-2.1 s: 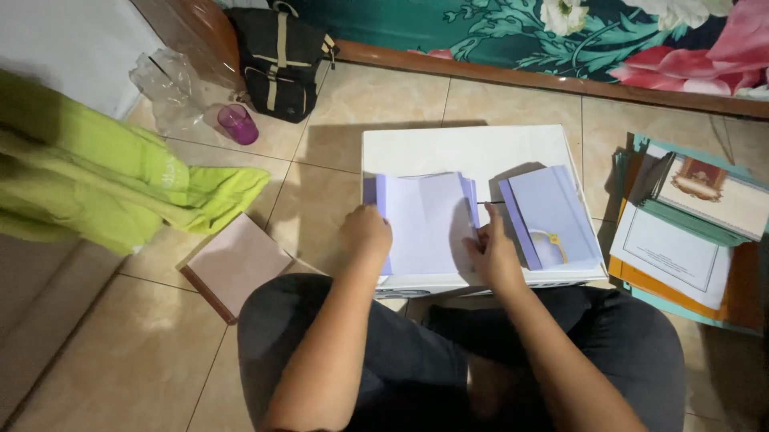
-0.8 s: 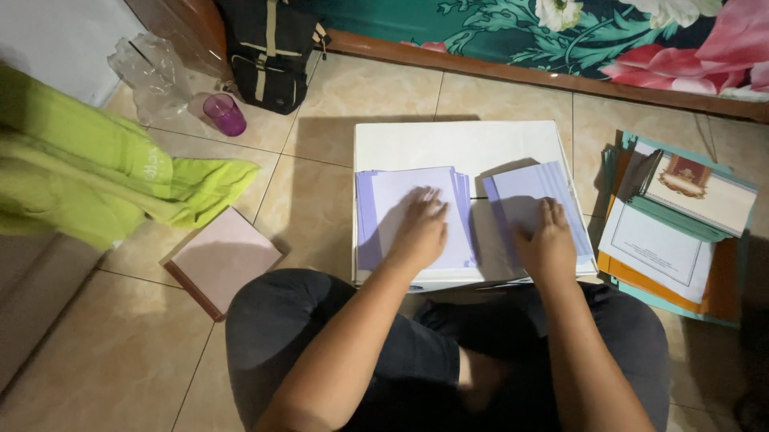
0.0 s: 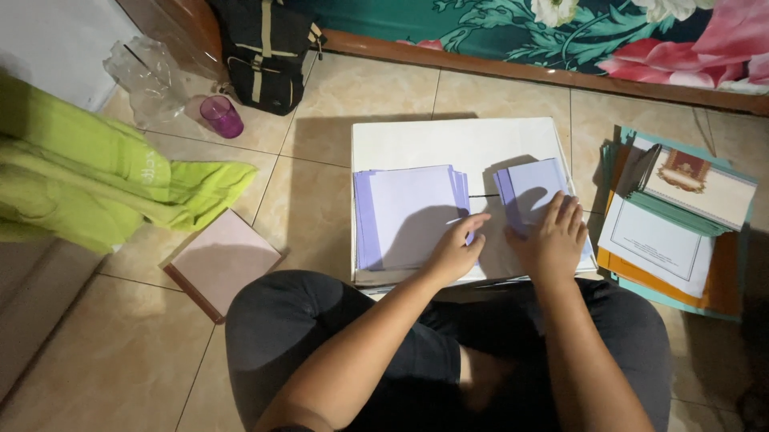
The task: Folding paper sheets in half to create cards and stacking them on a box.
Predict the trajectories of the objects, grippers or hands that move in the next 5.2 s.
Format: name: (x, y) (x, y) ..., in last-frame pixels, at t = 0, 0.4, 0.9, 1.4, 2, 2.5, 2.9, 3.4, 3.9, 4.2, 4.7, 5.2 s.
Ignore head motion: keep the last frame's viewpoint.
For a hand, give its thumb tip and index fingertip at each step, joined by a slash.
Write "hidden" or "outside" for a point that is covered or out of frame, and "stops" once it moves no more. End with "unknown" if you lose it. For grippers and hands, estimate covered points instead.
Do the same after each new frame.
lavender folded card: (538, 208) (537, 207) (487, 203) (442, 203) (413, 216) stops
left hand: (482, 238)/(489, 214) (478, 234)/(492, 221) (489, 219)/(480, 234) (400, 196)/(398, 209) (443, 240)/(442, 212) (437, 225)/(430, 198) (438, 224)/(430, 199) (439, 224)/(431, 198) (467, 220)/(460, 211) (464, 232)/(473, 222) (457, 233)/(471, 227) (455, 231)/(469, 226)
right hand: (502, 233)/(562, 195) (504, 232)/(565, 190) (472, 244)/(499, 204) (477, 233)/(498, 201) (452, 251)/(457, 223) (510, 231)/(558, 195) (506, 234)/(556, 199) (498, 237)/(538, 209) (530, 222)/(528, 215) (516, 230)/(546, 205) (501, 244)/(544, 202) (512, 244)/(541, 202)

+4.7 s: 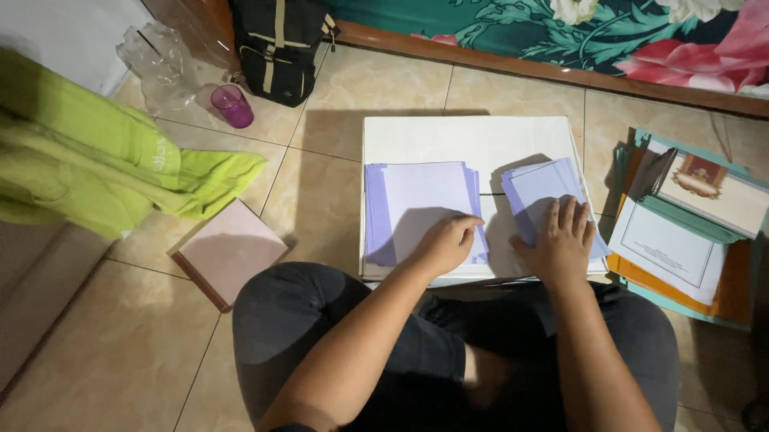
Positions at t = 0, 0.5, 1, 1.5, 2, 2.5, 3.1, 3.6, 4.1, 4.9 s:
lavender folded card: (553, 210) (550, 208) (502, 194) (440, 196) (423, 216) (421, 211) (421, 211) (421, 211) hidden hidden
lavender folded card: hidden hidden (556, 212) (556, 212) (556, 212) (548, 210) (567, 206) (572, 173) (441, 198) (436, 213)
left hand: (469, 232)/(482, 225) (466, 229)/(480, 225) (479, 209)/(485, 208) (397, 196)/(396, 198) (423, 212)/(416, 188) (443, 234)/(456, 215) (528, 227)/(520, 209) (519, 190)/(521, 183) (378, 194)/(375, 197) (455, 234)/(443, 199)
right hand: (512, 243)/(557, 202) (523, 245)/(554, 203) (479, 236)/(482, 213) (483, 226)/(518, 190) (464, 242)/(466, 230) (546, 235)/(555, 213) (552, 236)/(560, 219) (530, 225)/(568, 196) (480, 241)/(487, 217) (532, 234)/(552, 206)

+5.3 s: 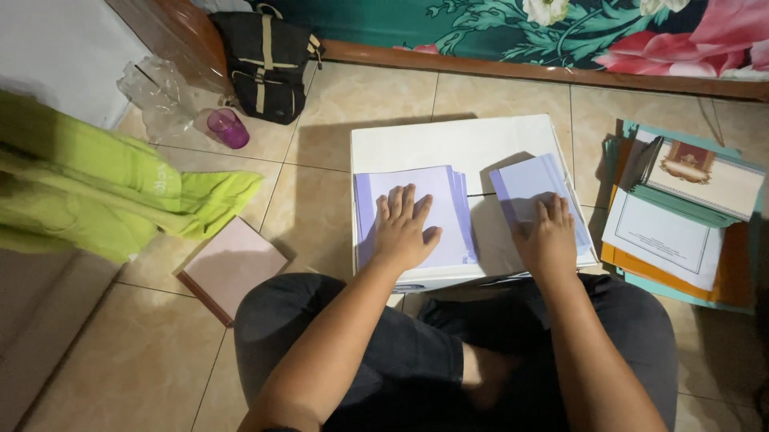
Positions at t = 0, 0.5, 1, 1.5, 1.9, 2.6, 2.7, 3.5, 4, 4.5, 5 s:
lavender folded card: (536, 206) (532, 204) (550, 197) (519, 183) (422, 215) (367, 216) stops
lavender folded card: hidden hidden hidden (547, 208) (547, 208) (547, 208) (547, 208) (502, 197) (486, 190) (490, 191) (442, 192)
left hand: (440, 231)/(427, 199) (508, 227)/(484, 203) (524, 212)/(512, 195) (444, 183)/(439, 179) (376, 214)/(370, 199) (442, 233)/(432, 203) (441, 233)/(431, 203) (460, 214)/(458, 209) (433, 218)/(438, 208) (428, 205)/(433, 211) (428, 199)/(429, 201)
right hand: (513, 230)/(540, 204) (521, 228)/(533, 207) (545, 222)/(542, 204) (512, 219)/(515, 224) (463, 239)/(472, 221) (489, 239)/(485, 216) (501, 229)/(531, 192) (505, 220)/(503, 224) (484, 234)/(486, 208) (495, 216)/(482, 205) (485, 237)/(458, 222)

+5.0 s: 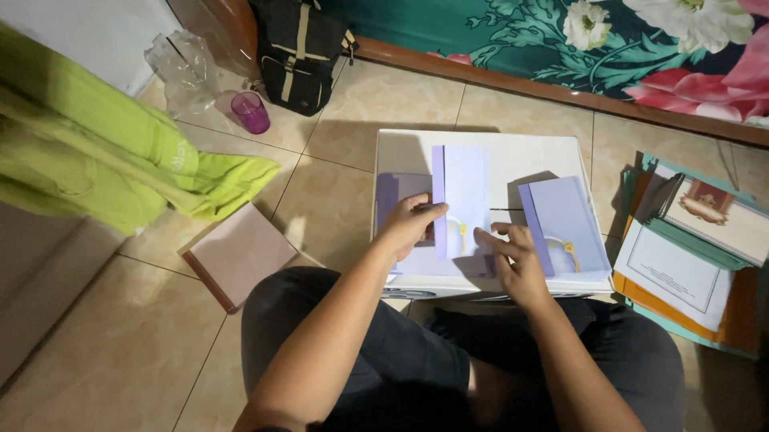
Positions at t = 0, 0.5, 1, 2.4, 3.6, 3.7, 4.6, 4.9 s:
lavender folded card: (461, 202) (460, 214) (430, 222) (421, 222) (421, 222) (421, 222) hidden hidden
lavender folded card: (562, 226) (562, 226) (562, 226) (556, 225) (476, 227) (474, 225) (429, 225) (426, 226)
left hand: (448, 207)/(448, 209) (429, 212)/(421, 214) (410, 221)/(412, 202) (447, 231)/(446, 204) (475, 228)/(467, 232) (456, 224)/(453, 225) (448, 234)/(451, 208) (447, 236)/(447, 208)
right hand: (500, 251)/(476, 233) (488, 243)/(491, 232) (483, 256)/(465, 235) (530, 242)/(561, 220) (473, 256)/(487, 231) (492, 251)/(500, 228) (476, 258)/(461, 236) (469, 261)/(464, 235)

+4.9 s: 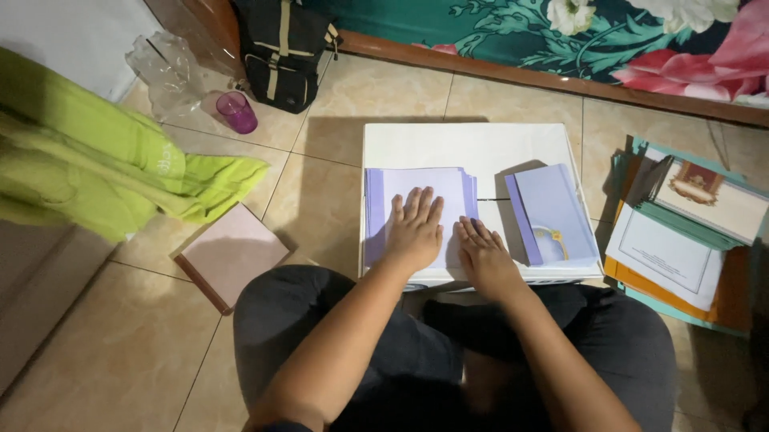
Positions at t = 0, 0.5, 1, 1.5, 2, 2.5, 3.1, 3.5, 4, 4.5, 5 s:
lavender folded card: (549, 215) (549, 215) (549, 215) (548, 215) (522, 202) (462, 216) (419, 219) (421, 219) (412, 217) stops
left hand: (439, 227)/(439, 199) (434, 220)/(430, 192) (435, 219)/(430, 192) (434, 219)/(430, 192) (453, 218)/(446, 199) (450, 212)/(454, 214) (400, 206)/(404, 179) (426, 213)/(426, 188) (438, 223)/(439, 198) stops
right hand: (462, 251)/(457, 225) (515, 241)/(552, 205) (520, 238)/(556, 209) (536, 238)/(589, 203) (555, 217)/(561, 204) (470, 235)/(472, 233) (467, 240)/(470, 233) (464, 260)/(467, 232) (521, 227)/(530, 204) (501, 238)/(554, 202) (513, 233)/(536, 217)

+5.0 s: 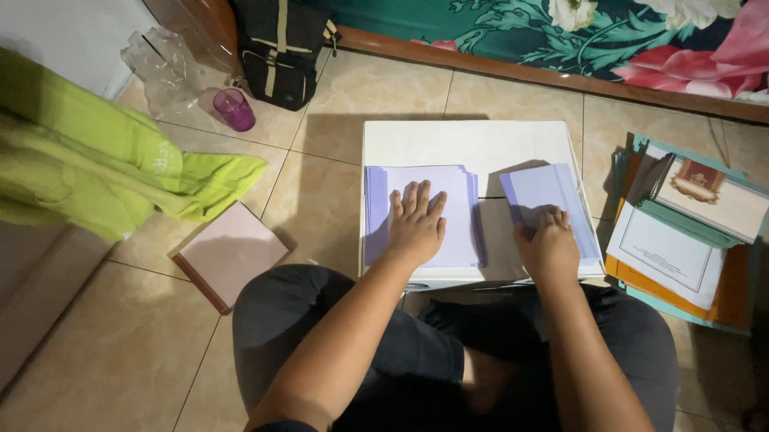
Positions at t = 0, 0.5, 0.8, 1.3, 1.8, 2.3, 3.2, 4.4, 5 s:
lavender folded card: (543, 214) (509, 210) (484, 222) (477, 221) (474, 204) (428, 217) (423, 217) stops
left hand: (442, 219)/(442, 195) (467, 211)/(472, 207) (453, 208)/(446, 213) (443, 220)/(444, 217) (455, 195)/(460, 202) (431, 208)/(425, 213) (432, 219)/(443, 200) (423, 216)/(407, 190) (428, 217)/(407, 190)
right hand: (515, 230)/(539, 215) (467, 242)/(466, 232) (478, 243)/(496, 213) (475, 246)/(498, 213) (490, 229)/(493, 219) (475, 236)/(474, 218) (476, 246)/(466, 233) (475, 258)/(470, 227) (509, 229)/(545, 209)

